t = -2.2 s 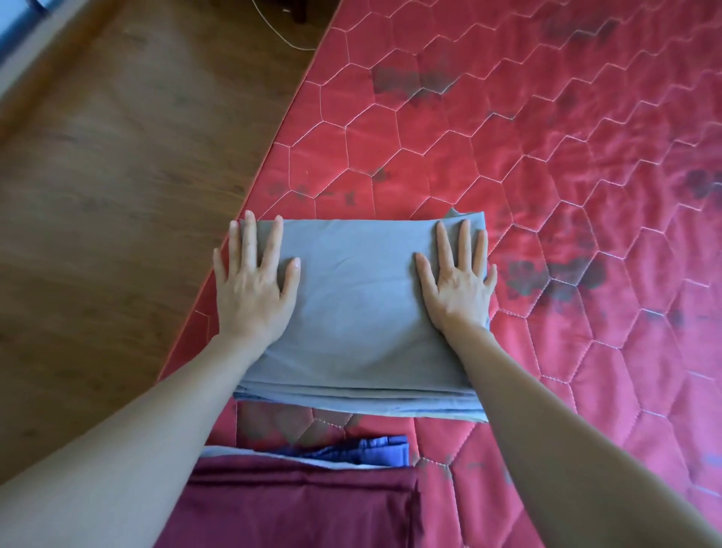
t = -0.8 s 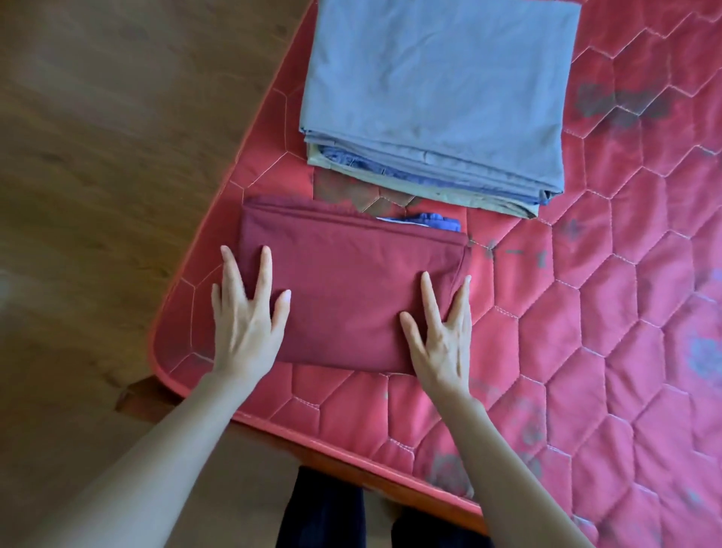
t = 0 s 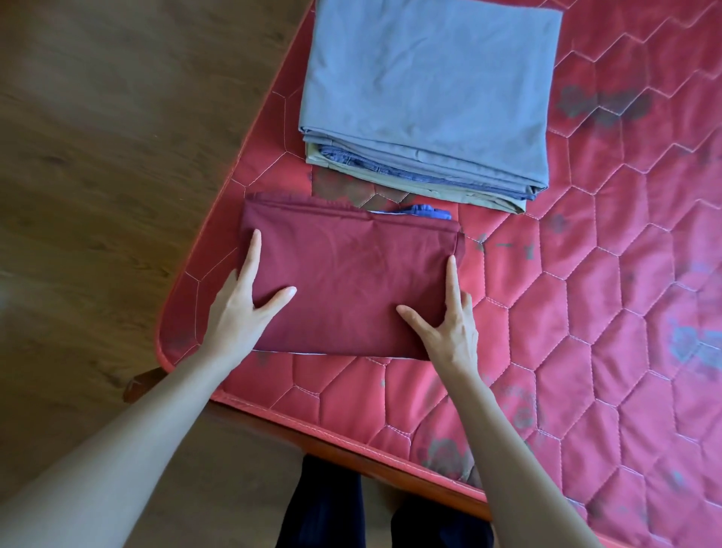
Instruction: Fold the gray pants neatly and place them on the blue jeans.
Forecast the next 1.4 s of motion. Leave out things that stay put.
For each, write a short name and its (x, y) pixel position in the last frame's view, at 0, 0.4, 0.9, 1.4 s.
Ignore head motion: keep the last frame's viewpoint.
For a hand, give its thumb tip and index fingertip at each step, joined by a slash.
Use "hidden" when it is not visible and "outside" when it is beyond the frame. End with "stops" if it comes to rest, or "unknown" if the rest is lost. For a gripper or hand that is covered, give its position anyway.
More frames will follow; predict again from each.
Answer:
stack of folded clothes with maroon garment on top: (350, 279) (347, 272) (437, 106) outside
left hand: (294, 285)/(255, 227) (290, 277)/(263, 225) (324, 46)/outside outside
right hand: (396, 303)/(456, 255) (405, 286)/(450, 236) (559, 126)/outside outside

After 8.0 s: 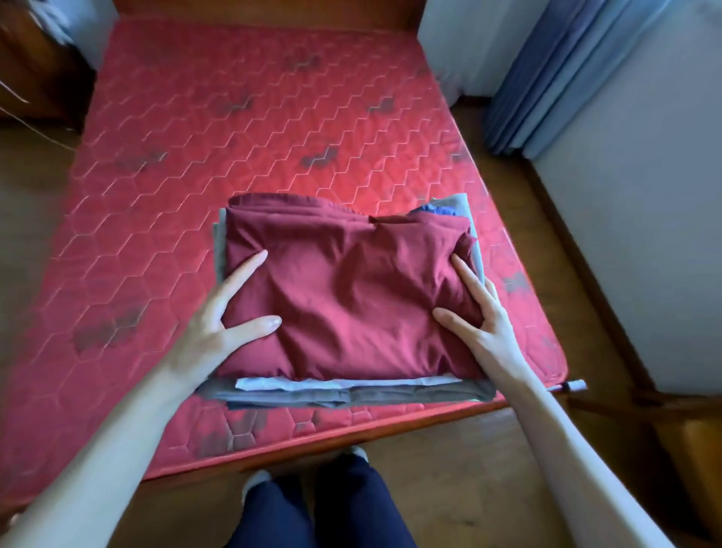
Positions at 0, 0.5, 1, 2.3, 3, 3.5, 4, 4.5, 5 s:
stack of folded clothes with maroon garment on top: hidden hidden outside outside outside (688, 31) outside outside outside

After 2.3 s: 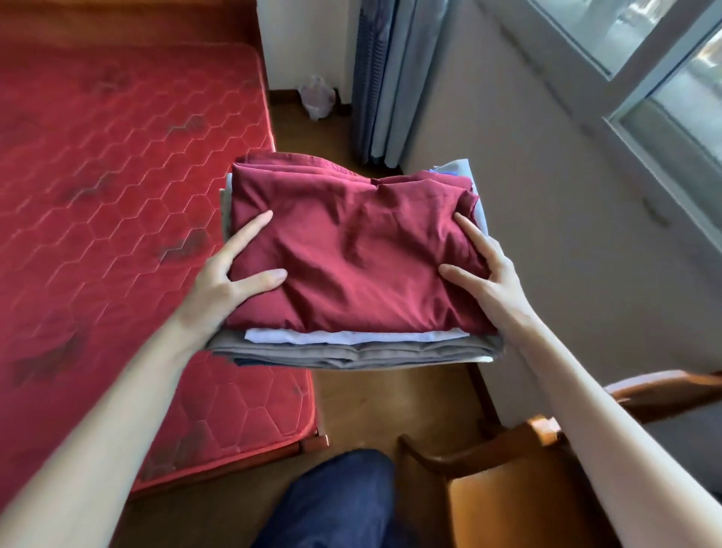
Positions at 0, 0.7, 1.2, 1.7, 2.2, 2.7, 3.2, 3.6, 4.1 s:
stack of folded clothes with maroon garment on top: (357, 251) (403, 118) (364, 31) outside outside outside outside (200, 3) (218, 46)
left hand: (284, 276)/(275, 210) (359, 120)/(350, 78) (329, 29)/outside outside outside outside outside (204, 6)/(184, 7) (224, 49)/(209, 58)
right hand: (437, 268)/(455, 212) (455, 138)/(469, 99) (407, 45)/(413, 11) outside outside outside outside outside (221, 33)/(206, 28)

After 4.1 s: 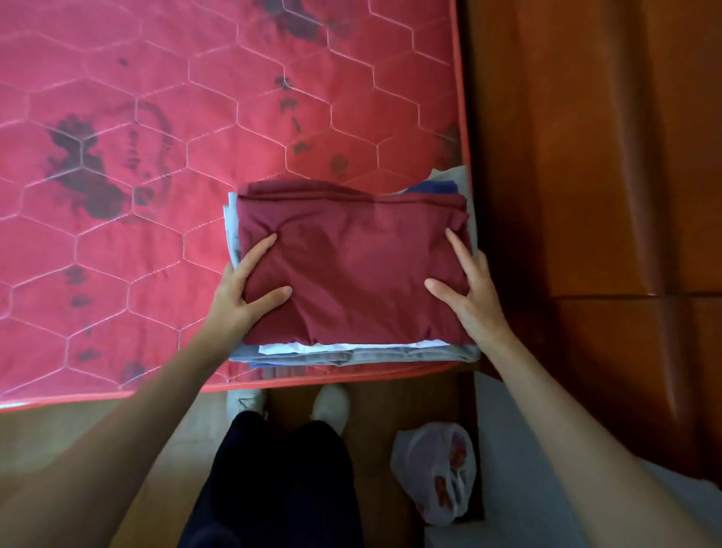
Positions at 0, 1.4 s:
left hand: (292, 290)/(277, 234) (309, 267)/(285, 222)
right hand: (424, 278)/(446, 226) (405, 258)/(429, 222)

